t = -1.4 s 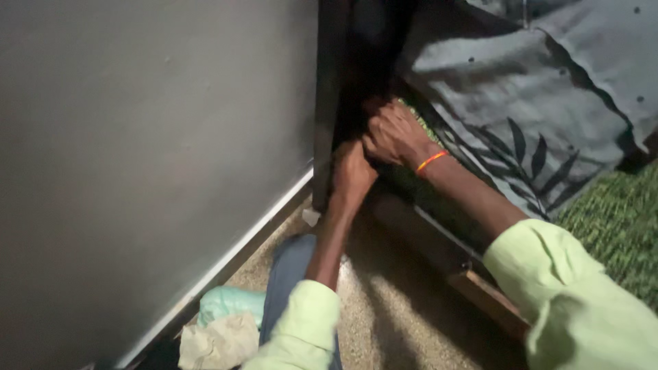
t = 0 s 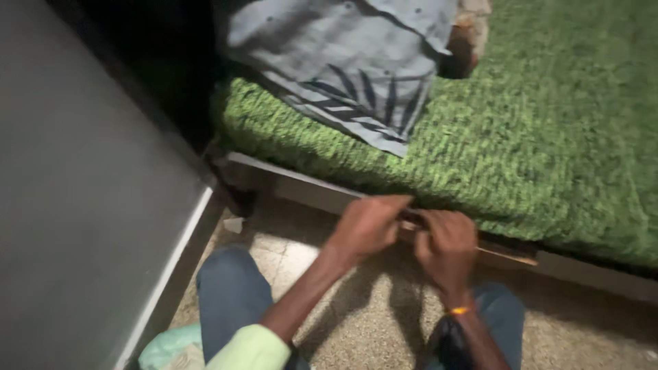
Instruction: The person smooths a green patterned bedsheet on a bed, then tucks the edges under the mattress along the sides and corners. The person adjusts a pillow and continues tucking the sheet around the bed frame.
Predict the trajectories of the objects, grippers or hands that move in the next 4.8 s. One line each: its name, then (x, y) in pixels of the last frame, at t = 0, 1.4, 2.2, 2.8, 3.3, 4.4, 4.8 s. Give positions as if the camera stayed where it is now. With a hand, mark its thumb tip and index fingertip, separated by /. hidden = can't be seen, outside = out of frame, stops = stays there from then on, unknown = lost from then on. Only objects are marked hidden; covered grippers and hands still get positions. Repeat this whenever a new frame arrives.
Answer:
green patterned bedsheet: (524, 139) (587, 156) (625, 154) (619, 160) (594, 164) (590, 150) (574, 144)
left hand: (394, 217)/(410, 197) (444, 231)/(446, 236) (480, 245)/(489, 232) (473, 278)/(488, 240) (463, 280)/(466, 238) (457, 283)/(466, 247) (461, 287)/(467, 234)
right hand: (425, 230)/(423, 213) (564, 267)/(569, 271) (574, 277)/(575, 288) (560, 268)/(562, 281) (562, 274)/(563, 285) (499, 279)/(505, 254) (500, 271)/(503, 251)

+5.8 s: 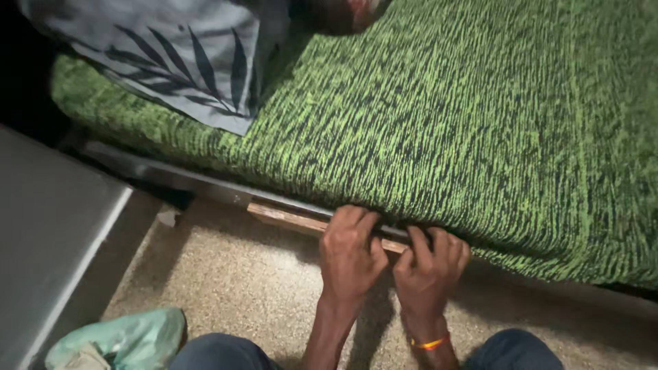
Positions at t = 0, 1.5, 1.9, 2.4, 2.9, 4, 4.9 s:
green patterned bedsheet: (452, 118) (442, 161) (426, 166) (411, 154) (488, 125) (503, 126) (507, 125)
left hand: (373, 242)/(373, 220) (371, 254)/(372, 228) (376, 254)/(371, 226) (372, 245)/(375, 221) (355, 262)/(355, 218) (334, 260)/(346, 222) (352, 253)/(364, 222)
right hand: (410, 249)/(414, 228) (416, 258)/(418, 241) (425, 263)/(421, 241) (395, 252)/(393, 225) (396, 258)/(395, 233) (374, 248)/(368, 226) (378, 254)/(375, 226)

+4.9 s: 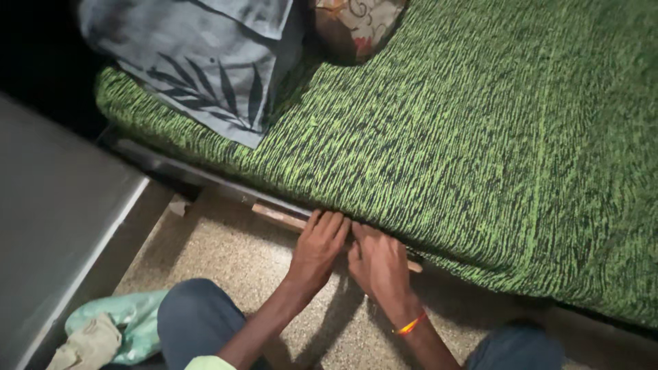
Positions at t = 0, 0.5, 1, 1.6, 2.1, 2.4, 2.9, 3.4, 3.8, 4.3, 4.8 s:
green patterned bedsheet: (473, 139) (483, 135) (493, 146) (521, 143) (523, 138) (522, 137) (524, 142) (515, 141) (506, 150) (486, 192) (539, 220)
left hand: (333, 244)/(345, 217) (332, 250)/(347, 220) (376, 271)/(385, 237) (371, 272)/(386, 242) (384, 292)/(394, 235) (399, 291)/(411, 243) (420, 277)/(422, 241) (424, 292)/(442, 260) (433, 298)/(450, 259) (453, 277)/(457, 254) (466, 258)/(471, 239)
right hand: (354, 245)/(354, 220) (398, 267)/(408, 241) (404, 279)/(421, 254) (406, 278)/(412, 250) (429, 271)/(431, 248) (453, 286)/(462, 259) (458, 279)/(462, 259) (472, 284)/(480, 266) (470, 289)/(480, 269) (490, 298)/(485, 265) (518, 280)/(518, 263)

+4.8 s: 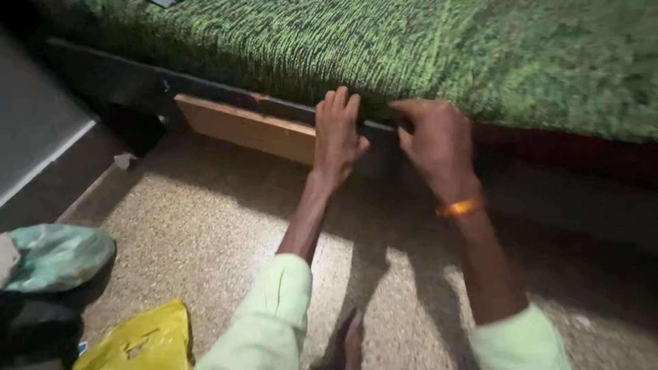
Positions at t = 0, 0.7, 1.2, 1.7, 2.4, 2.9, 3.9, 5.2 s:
green patterned bedsheet: (411, 51) (444, 34) outside (432, 35) (488, 25) (492, 30) (466, 37) (487, 31)
left hand: (360, 137)/(356, 103) (385, 143)/(382, 130) (406, 124)/(396, 101) (401, 149)/(414, 125) (397, 177)/(404, 122) (396, 166)/(397, 117) (387, 147)/(416, 116) (385, 158)/(403, 120)
right hand: (400, 129)/(394, 104) (420, 154)/(412, 129) (476, 126)/(465, 95) (453, 149)/(445, 130) (443, 161)/(448, 132) (440, 166)/(446, 134) (454, 152)/(452, 123) (434, 150)/(444, 135)

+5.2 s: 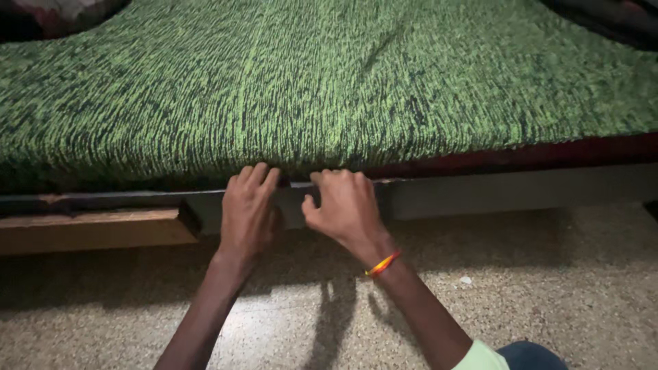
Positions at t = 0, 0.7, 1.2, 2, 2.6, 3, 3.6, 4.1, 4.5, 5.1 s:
green patterned bedsheet: (319, 82) (323, 80) (307, 83) (298, 91) (296, 98) (291, 97) (291, 71) (300, 64) (283, 81) (279, 93)
left hand: (269, 214)/(274, 175) (247, 240)/(228, 186) (228, 217)/(240, 175) (336, 180)/(339, 174) (338, 198)/(342, 170) (337, 206)/(341, 170) (344, 202)/(350, 173) (350, 197)/(355, 180) (339, 214)/(349, 175) (313, 193)/(318, 183)
right hand: (309, 197)/(315, 179) (294, 202)/(301, 179) (329, 191)/(325, 175) (395, 189)/(381, 167) (380, 191)/(377, 174) (374, 194)/(373, 180) (390, 197)/(374, 171) (386, 194)/(372, 170) (371, 196)/(364, 164) (395, 197)/(391, 170)

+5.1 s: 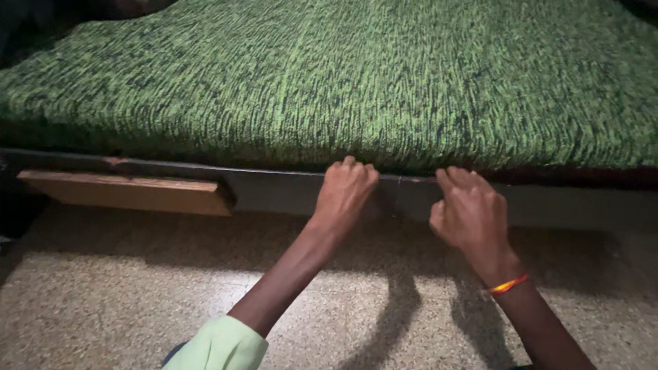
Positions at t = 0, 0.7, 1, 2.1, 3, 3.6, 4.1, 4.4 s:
green patterned bedsheet: (339, 82) (358, 82) (359, 81) (347, 91) (346, 97) (331, 103) (321, 104) (317, 118)
left hand: (356, 184)/(363, 175) (446, 165)/(441, 168) (451, 165)/(456, 159) (392, 191)/(402, 167) (408, 244)/(411, 172) (335, 221)/(336, 169) (330, 189)/(347, 159) (301, 202)/(312, 170)
right hand: (442, 197)/(442, 170) (501, 170)/(503, 136) (522, 148)/(514, 135) (487, 188)/(486, 170) (450, 211)/(441, 177) (442, 207)/(434, 175) (413, 181)/(423, 185) (402, 187)/(398, 172)

